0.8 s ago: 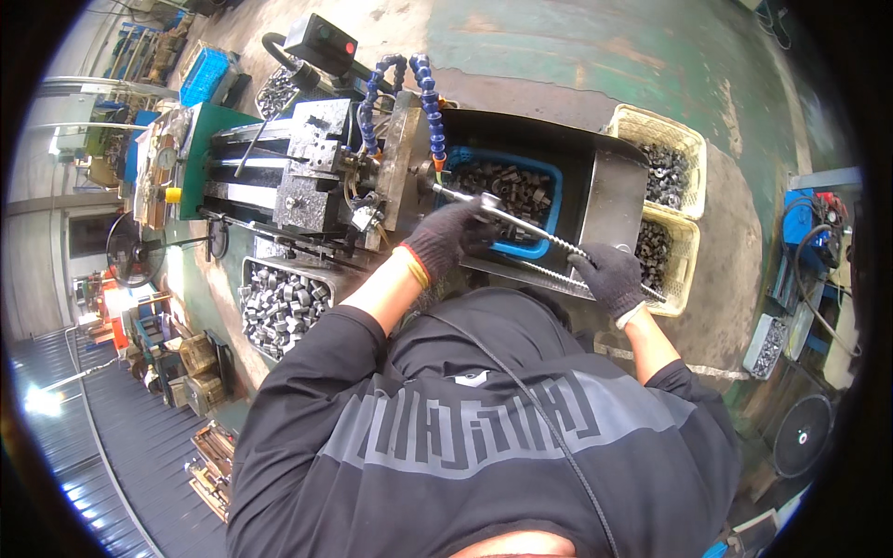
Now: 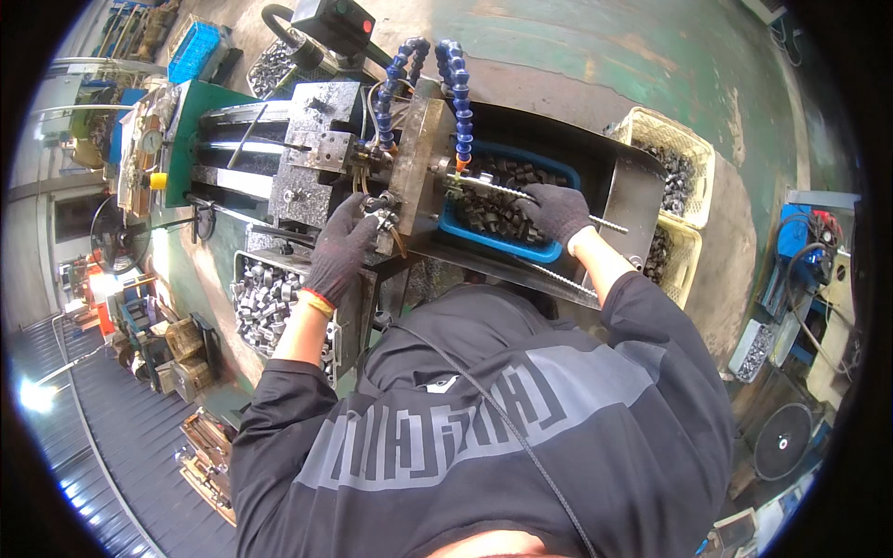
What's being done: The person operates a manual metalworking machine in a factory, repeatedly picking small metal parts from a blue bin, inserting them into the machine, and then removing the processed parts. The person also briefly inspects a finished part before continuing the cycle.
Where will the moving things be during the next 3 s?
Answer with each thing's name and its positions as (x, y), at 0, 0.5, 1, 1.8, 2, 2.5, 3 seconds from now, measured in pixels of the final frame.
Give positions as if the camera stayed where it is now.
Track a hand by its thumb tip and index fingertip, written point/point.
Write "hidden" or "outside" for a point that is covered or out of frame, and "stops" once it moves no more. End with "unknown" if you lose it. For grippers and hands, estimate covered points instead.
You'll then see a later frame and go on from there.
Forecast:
long toothed steel broach rod: (539, 201) (519, 198) (519, 197) (510, 186) stops
small shiny metal part: (484, 181) (455, 176) (448, 174) stops
small shiny metal part: (633, 261) (633, 261) (633, 261) (618, 250) (607, 232) (601, 239) outside
left hand: (373, 219)/(361, 198) (397, 198)/(393, 187) (242, 215)/(225, 195) (299, 223)/(268, 204) (399, 223)/(391, 182) (583, 279)/(607, 266) (618, 45)/outside
right hand: (519, 203)/(528, 192) (482, 185)/(473, 174) (494, 200)/(498, 176) (619, 255)/(620, 254) (596, 237)/(600, 229) (565, 252)/(598, 198) (586, 251)/(598, 233)

